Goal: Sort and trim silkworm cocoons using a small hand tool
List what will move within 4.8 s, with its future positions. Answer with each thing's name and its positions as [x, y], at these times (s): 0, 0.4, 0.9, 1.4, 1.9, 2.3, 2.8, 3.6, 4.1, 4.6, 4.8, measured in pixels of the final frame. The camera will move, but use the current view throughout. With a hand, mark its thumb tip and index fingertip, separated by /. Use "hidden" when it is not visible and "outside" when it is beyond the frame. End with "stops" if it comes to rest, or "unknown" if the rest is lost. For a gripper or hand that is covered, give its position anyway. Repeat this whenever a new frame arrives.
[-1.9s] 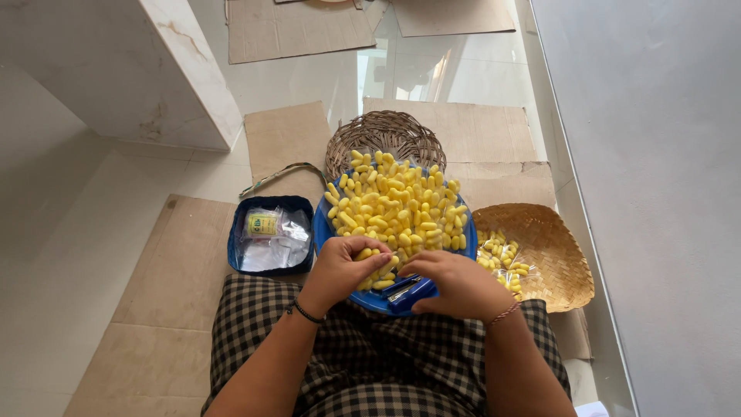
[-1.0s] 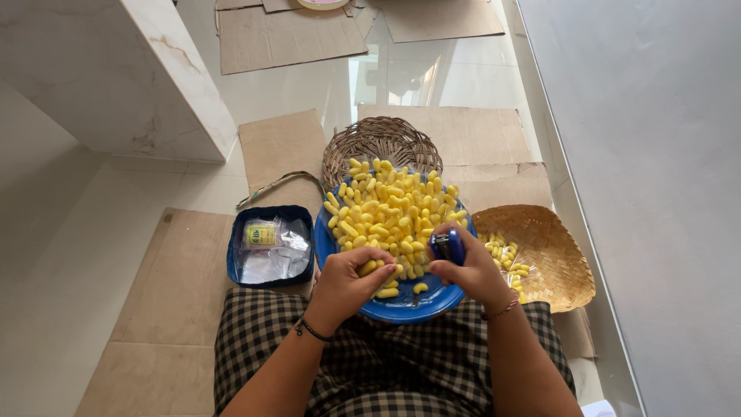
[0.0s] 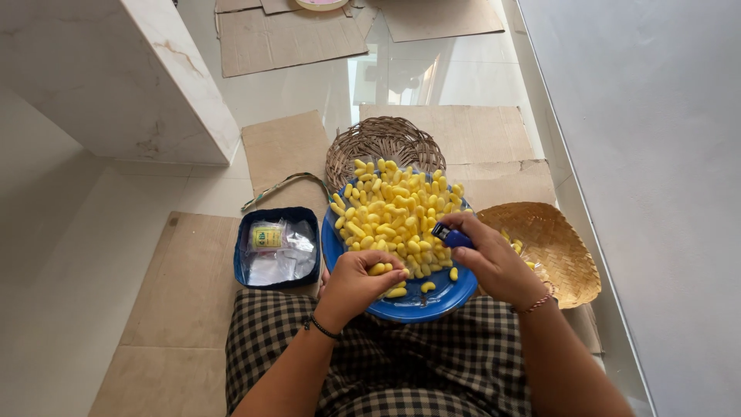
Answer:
blue stapler: [454, 237] [432, 276] [431, 280] [429, 280] [432, 280] [431, 281] [429, 279] [426, 279] [430, 279] [414, 302] [415, 303]
left hand: [407, 274]/[405, 263] [411, 276]/[411, 267] [410, 275]/[412, 271] [411, 275]/[412, 268] [408, 273]/[411, 266] [411, 274]/[415, 268] [411, 276]/[415, 268] [414, 289]/[412, 269] [394, 270]/[390, 254] [382, 253]/[385, 236] [388, 252]/[391, 235]
right hand: [453, 251]/[440, 223] [425, 303]/[425, 260] [428, 301]/[434, 273] [424, 296]/[432, 276] [427, 297]/[431, 271] [425, 305]/[436, 270] [422, 298]/[432, 272] [418, 298]/[424, 274] [419, 301]/[411, 262] [408, 317]/[400, 286] [406, 314]/[396, 284]

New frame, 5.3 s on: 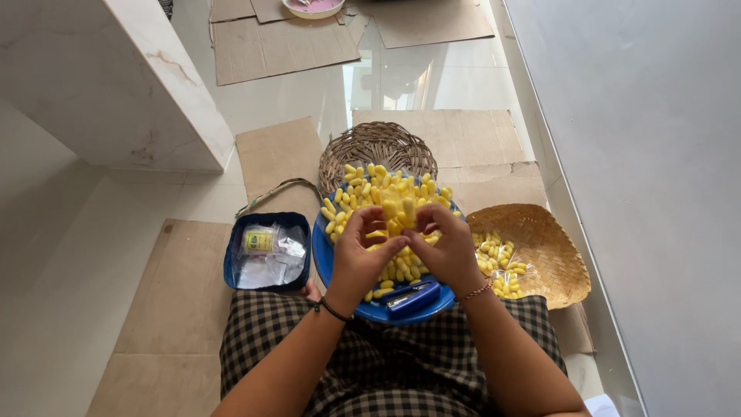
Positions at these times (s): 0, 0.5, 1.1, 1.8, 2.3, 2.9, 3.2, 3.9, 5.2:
small clear packet of yellow cocoons: [398, 218] [390, 234] [401, 232] [391, 239] [391, 242] [383, 237] [381, 248] [386, 261] [496, 239]
left hand: [412, 242]/[384, 209] [395, 239]/[397, 224] [402, 252]/[389, 225] [393, 251]/[387, 235] [396, 253]/[388, 233] [396, 247]/[386, 210] [394, 251]/[393, 223] [404, 272]/[401, 233] [339, 221]/[344, 217]
right hand: [399, 233]/[413, 222] [392, 253]/[409, 247] [404, 238]/[423, 241] [395, 252]/[401, 246] [394, 254]/[402, 248] [383, 254]/[394, 248] [396, 262]/[406, 258] [391, 274]/[407, 272] [407, 252]/[413, 250]

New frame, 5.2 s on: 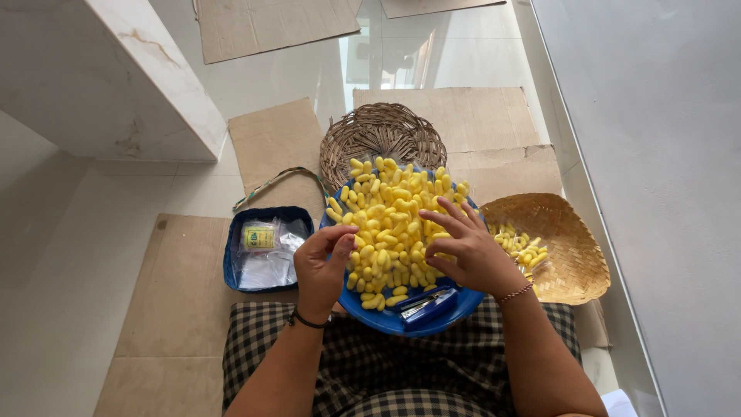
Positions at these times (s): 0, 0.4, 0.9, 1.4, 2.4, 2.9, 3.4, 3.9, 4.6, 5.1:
small clear packet of yellow cocoons: hidden [418, 270] [412, 274] [413, 273] [413, 278] [409, 279] [401, 277] [404, 281] [409, 285] [407, 278]
left hand: [352, 234]/[357, 228] [424, 288]/[407, 238] [415, 277]/[415, 262] [415, 276]/[414, 258] [415, 284]/[417, 267] [419, 283]/[417, 263] [407, 270]/[407, 257] [402, 261]/[405, 255] [413, 270]/[416, 258] [422, 279]/[420, 267]
right hand: [425, 261]/[431, 259] [438, 274]/[438, 275] [424, 264]/[418, 269] [428, 267]/[425, 268] [424, 275]/[420, 264] [419, 284]/[414, 271] [420, 279]/[420, 252] [418, 271]/[427, 275] stops

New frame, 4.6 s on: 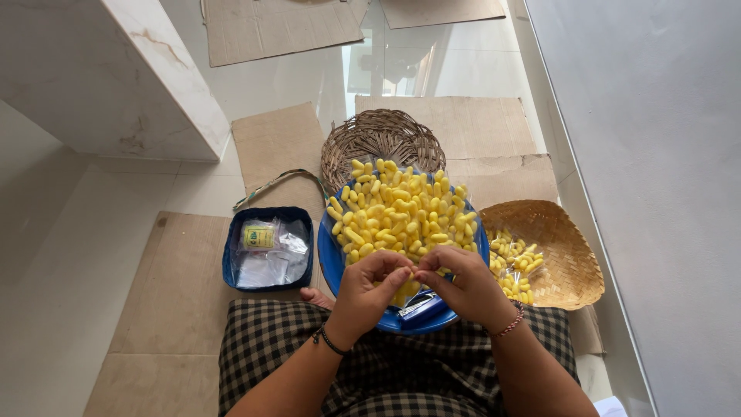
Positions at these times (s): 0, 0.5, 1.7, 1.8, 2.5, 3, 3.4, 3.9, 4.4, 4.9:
blue stapler: [423, 307] [423, 307] [434, 294] [455, 276] [433, 287] [430, 287] stops
small clear packet of yellow cocoons: [406, 284] [404, 277] [390, 274] [391, 274] [397, 282] [396, 284] [389, 278] [389, 275] [393, 274] [397, 276]
left hand: [411, 269]/[414, 258] [419, 279]/[417, 267] [405, 274]/[401, 261] [405, 276]/[402, 262] [409, 282]/[408, 270] [411, 282]/[410, 272] [405, 279]/[407, 264] [404, 277]/[407, 261] [402, 271]/[407, 255] [406, 277]/[411, 264]
right hand: [415, 272]/[421, 275] [417, 271]/[422, 276] [422, 314]/[423, 281] [440, 299]/[443, 263] [425, 302]/[437, 277] [428, 299]/[434, 277] [426, 297]/[433, 274] [428, 291]/[437, 272] [429, 296]/[435, 264] [427, 299]/[432, 268]

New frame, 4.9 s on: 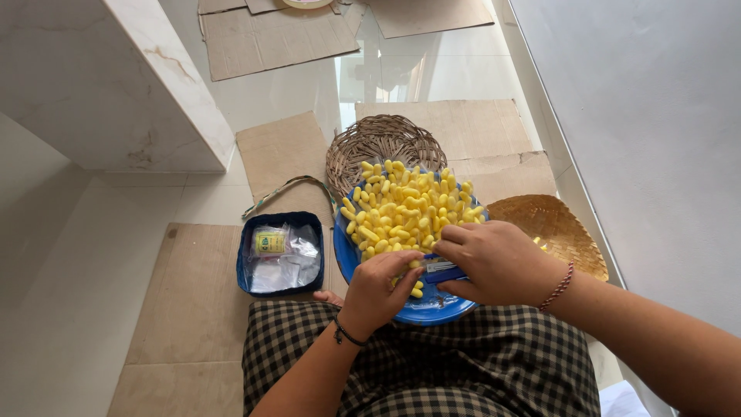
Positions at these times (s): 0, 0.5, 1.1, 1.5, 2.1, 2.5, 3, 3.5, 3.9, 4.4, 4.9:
blue stapler: [443, 270] [443, 270] [443, 271] [442, 273] [442, 273] [440, 275] [445, 266] [429, 303] [429, 305] [430, 296] [430, 296]
small clear packet of yellow cocoons: [411, 268] [413, 269] [414, 269] [410, 270] [412, 271] [409, 275] [403, 264] [396, 253] [396, 256] [413, 234] [425, 226]
left hand: [419, 268]/[424, 255] [423, 270]/[428, 254] [423, 273]/[431, 252] [421, 268]/[424, 256] [422, 269]/[426, 258] [430, 286]/[429, 259] [413, 267]/[419, 245] [402, 255]/[396, 230] [402, 255]/[399, 238] [410, 227]/[397, 203] [426, 231]/[420, 207]
right hand: [440, 287]/[444, 258] [441, 287]/[444, 260] [439, 286]/[445, 264] [440, 288]/[447, 262] [440, 287]/[446, 264] [436, 288]/[446, 268] [438, 283]/[437, 250] [423, 317]/[411, 285] [418, 319]/[410, 283] [413, 248]/[421, 233] [442, 235]/[449, 219]

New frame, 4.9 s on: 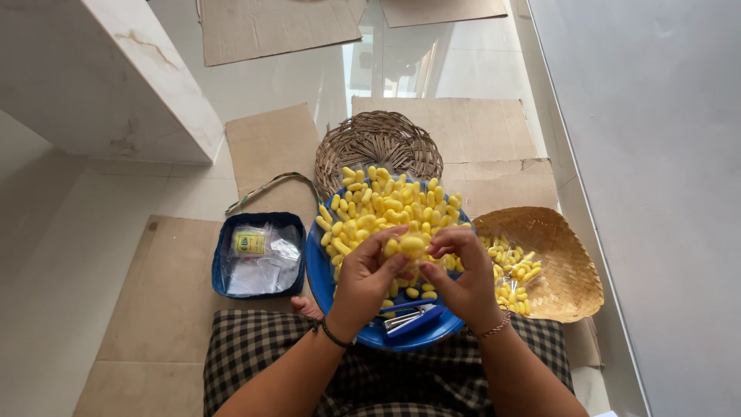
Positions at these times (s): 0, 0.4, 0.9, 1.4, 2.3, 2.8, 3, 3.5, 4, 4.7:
small clear packet of yellow cocoons: [408, 248] [414, 256] [421, 251] [401, 255] [406, 252] [397, 254] [398, 260] [508, 206] hidden hidden
left hand: [408, 254]/[404, 226] [414, 267]/[410, 246] [421, 276]/[401, 244] [406, 267]/[398, 237] [408, 270]/[388, 228] [401, 264]/[395, 226] [405, 273]/[401, 244] [350, 243]/[342, 215] [343, 238]/[342, 221] [405, 277]/[400, 244]
right hand: [424, 260]/[434, 243] [423, 262]/[427, 254] [419, 261]/[434, 248] [414, 271]/[422, 266] [418, 270]/[425, 258] [408, 277]/[417, 242] [408, 278]/[413, 249] [512, 214]/[523, 207] [485, 223]/[483, 211] [442, 252]/[443, 252]

